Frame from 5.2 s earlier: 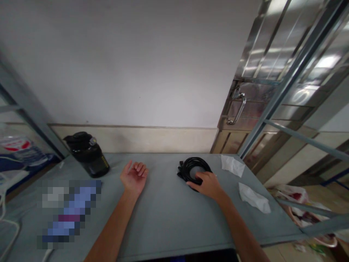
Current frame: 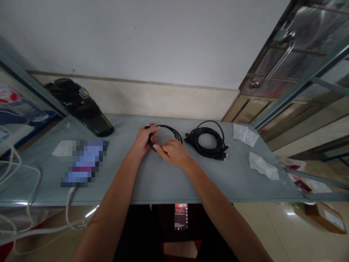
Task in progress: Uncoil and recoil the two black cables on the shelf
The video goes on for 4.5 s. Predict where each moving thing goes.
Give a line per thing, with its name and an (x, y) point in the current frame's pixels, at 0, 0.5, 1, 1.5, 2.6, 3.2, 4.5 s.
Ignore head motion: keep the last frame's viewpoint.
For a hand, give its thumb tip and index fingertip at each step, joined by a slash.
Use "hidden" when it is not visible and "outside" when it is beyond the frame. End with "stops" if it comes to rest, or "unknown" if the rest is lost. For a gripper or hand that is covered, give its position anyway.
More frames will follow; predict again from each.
black cable: (165, 135) (161, 139) stops
black cable: (208, 138) (208, 138) (208, 138) (208, 138) (212, 132) (219, 121) hidden
left hand: (162, 128)/(158, 125) (154, 131)/(153, 125) (149, 122)/(147, 123) (152, 123)/(151, 124) (152, 124)/(152, 124) (151, 123)/(151, 124) (211, 154)/(204, 119)
right hand: (153, 148)/(161, 154) (159, 140)/(161, 143) (171, 130)/(170, 137) (169, 131)/(170, 140) (210, 133)/(212, 140) (230, 101)/(229, 112) unknown

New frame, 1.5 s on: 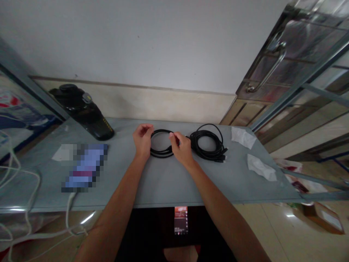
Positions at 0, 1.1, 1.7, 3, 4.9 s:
black cable: (207, 141) (212, 135) (218, 125) hidden hidden
left hand: (154, 127)/(152, 127) (154, 127)/(153, 127) (152, 127)/(152, 128) (212, 156)/(206, 124) (196, 127)/(201, 121)
right hand: (170, 134)/(171, 143) (209, 136)/(212, 142) (228, 106)/(228, 116) unknown

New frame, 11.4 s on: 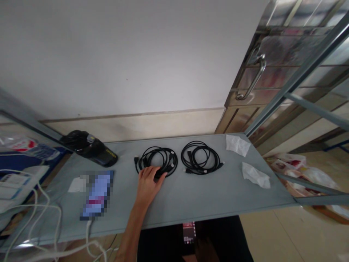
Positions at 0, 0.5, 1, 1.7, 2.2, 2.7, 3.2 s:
black cable: (156, 162) (150, 171) stops
left hand: (166, 173)/(163, 169) (148, 197)/(146, 193) (155, 204)/(154, 202) (154, 204)/(154, 202) (153, 204)/(153, 202) stops
right hand: (201, 252)/(192, 244) (192, 247)/(186, 226) (190, 240)/(186, 221) (191, 240)/(188, 224) (188, 241)/(185, 229) unknown

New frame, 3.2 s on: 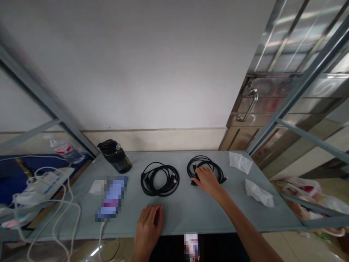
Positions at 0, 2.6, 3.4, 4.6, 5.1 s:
black cable: (206, 170) (220, 220) (173, 238) (158, 177) (159, 178)
left hand: (161, 209)/(162, 209) (84, 228)/(96, 229) (161, 230)/(168, 223) (150, 177)/(146, 176) (156, 197)/(149, 190)
right hand: (194, 179)/(196, 173) outside/(321, 246) outside outside unknown

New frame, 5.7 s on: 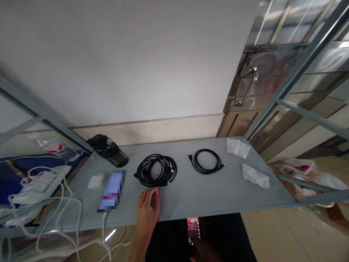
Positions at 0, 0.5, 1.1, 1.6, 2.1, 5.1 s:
black cable: (207, 162) (207, 162) (207, 162) (207, 162) (206, 179) hidden
right hand: (193, 257)/(188, 244) (196, 251)/(188, 241) (208, 236)/(204, 235) (207, 180)/(208, 172) (196, 191)/(198, 191) (194, 251)/(186, 235)

